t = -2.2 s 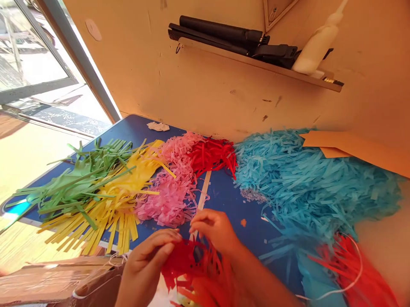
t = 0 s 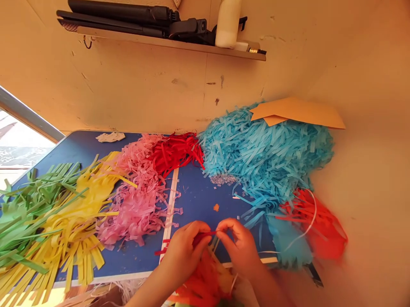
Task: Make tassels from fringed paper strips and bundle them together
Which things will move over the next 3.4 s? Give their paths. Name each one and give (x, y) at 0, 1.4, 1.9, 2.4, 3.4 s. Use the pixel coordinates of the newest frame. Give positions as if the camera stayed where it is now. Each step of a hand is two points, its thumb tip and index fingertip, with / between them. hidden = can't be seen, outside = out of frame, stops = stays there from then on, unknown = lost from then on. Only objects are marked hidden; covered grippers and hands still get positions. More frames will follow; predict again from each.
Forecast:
red paper tassel: (200, 256) (208, 253) hidden hidden (201, 272)
white string: (313, 220) (313, 220) (301, 230) (307, 226) (261, 234)
bundle of multicolored tassels: (205, 286) (205, 286) (205, 286) (205, 286) (205, 301)
left hand: (208, 234)/(211, 234) (219, 238)/(221, 240) unknown
right hand: (218, 230)/(216, 232) (229, 237)/(224, 241) (305, 194)/(298, 191) (319, 194)/(311, 196) (214, 245)/(214, 256)

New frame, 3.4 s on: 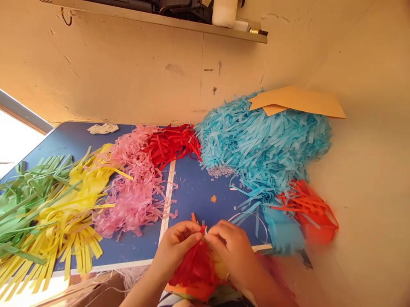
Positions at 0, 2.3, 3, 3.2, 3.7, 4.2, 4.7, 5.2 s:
red paper tassel: (195, 261) (198, 285) stops
pink paper tassel: hidden hidden (193, 218) (202, 228) (208, 244) (206, 249) (205, 253) (193, 258)
white string: (256, 223) hidden (224, 205) (230, 204) (241, 223) (221, 211) (219, 209) (223, 211)
bundle of multicolored tassels: (202, 286) (210, 280) stops
right hand: (210, 234)/(210, 245) (189, 194)/(185, 185) (206, 192)/(204, 198) (212, 202)/(210, 210) (224, 218)/(218, 223) (222, 225)/(215, 228) (219, 225)/(215, 226) (211, 230)/(209, 247)

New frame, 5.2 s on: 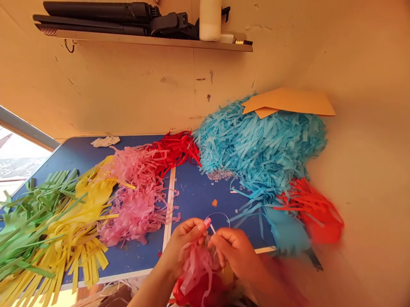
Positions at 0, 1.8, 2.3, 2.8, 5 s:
yellow fringed paper sheet: hidden hidden hidden (76, 209) (200, 196)
white string: (221, 215) hidden hidden (231, 196) (322, 202)
left hand: (207, 225)/(203, 232) (76, 217)/(83, 208) (98, 209)/(101, 213) (65, 203)/(71, 203) (193, 209)/(200, 209)

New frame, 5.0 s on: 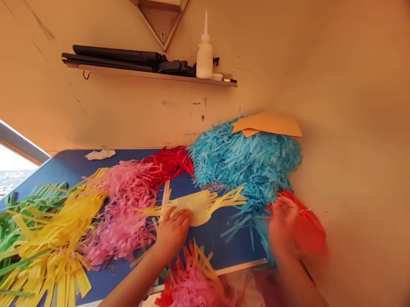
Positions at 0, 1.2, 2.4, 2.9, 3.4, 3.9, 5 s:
yellow fringed paper sheet: (193, 207) (198, 217) (199, 221) (199, 219) (197, 216) stops
white string: (304, 211) (290, 221) stops
left hand: (186, 220)/(194, 221) (189, 216)/(187, 224) (188, 217)/(188, 221) (191, 226)/(195, 227) (183, 220)/(190, 219) (188, 214)/(184, 222) (191, 215)/(191, 218)
right hand: (265, 201)/(266, 193) (208, 213)/(211, 218) (208, 215)/(211, 220) (207, 226)/(204, 227) (206, 222)/(204, 218) (208, 212)/(212, 216) (202, 213)/(203, 215)

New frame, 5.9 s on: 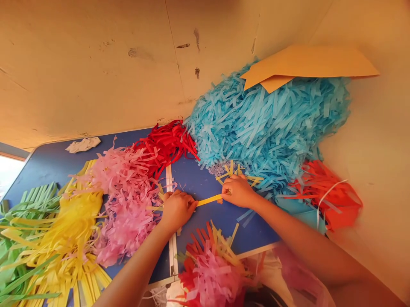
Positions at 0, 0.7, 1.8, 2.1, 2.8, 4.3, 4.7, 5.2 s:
yellow fringed paper sheet: (209, 200) (207, 201) (209, 199) (210, 200) (195, 236) (186, 227) (218, 237) (223, 244)
left hand: (195, 200)/(192, 207) (203, 202)/(204, 204) (197, 201)/(195, 205) (199, 205)/(207, 202) (167, 242)/(181, 231) (178, 231)/(184, 233) (213, 234)/(218, 240) (218, 239)/(223, 244)
right hand: (222, 194)/(226, 197) (208, 199)/(210, 198) (221, 194)/(224, 195) (214, 197)/(213, 195) (179, 229)/(190, 230) (192, 220)/(191, 221) (223, 232)/(224, 231) (228, 235)/(227, 236)

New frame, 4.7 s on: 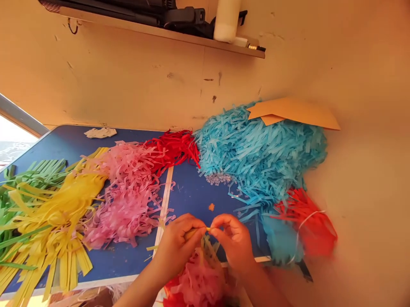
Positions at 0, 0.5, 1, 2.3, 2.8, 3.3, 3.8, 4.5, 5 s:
yellow fringed paper sheet: (208, 230) (211, 238) (213, 234) (219, 237) (225, 239) (237, 244) (234, 247) (200, 235) hidden
white string: (300, 227) (300, 227) (300, 227) (300, 227) (300, 227) (300, 227) (300, 227) (300, 227) (301, 215)
left hand: (205, 226)/(207, 234) (208, 231)/(211, 238) (208, 230)/(211, 238) (212, 235)/(219, 240) (219, 237)/(224, 243) (231, 244)/(238, 249) (227, 245)/(235, 250) (229, 242)/(234, 248) unknown
right hand: (213, 227)/(213, 227) (216, 232)/(215, 233) (216, 231)/(214, 230) (225, 235)/(224, 239) (231, 239)/(230, 245) (242, 243)/(241, 248) (241, 246)/(238, 252) (240, 246)/(237, 249) (333, 207)/(326, 212)

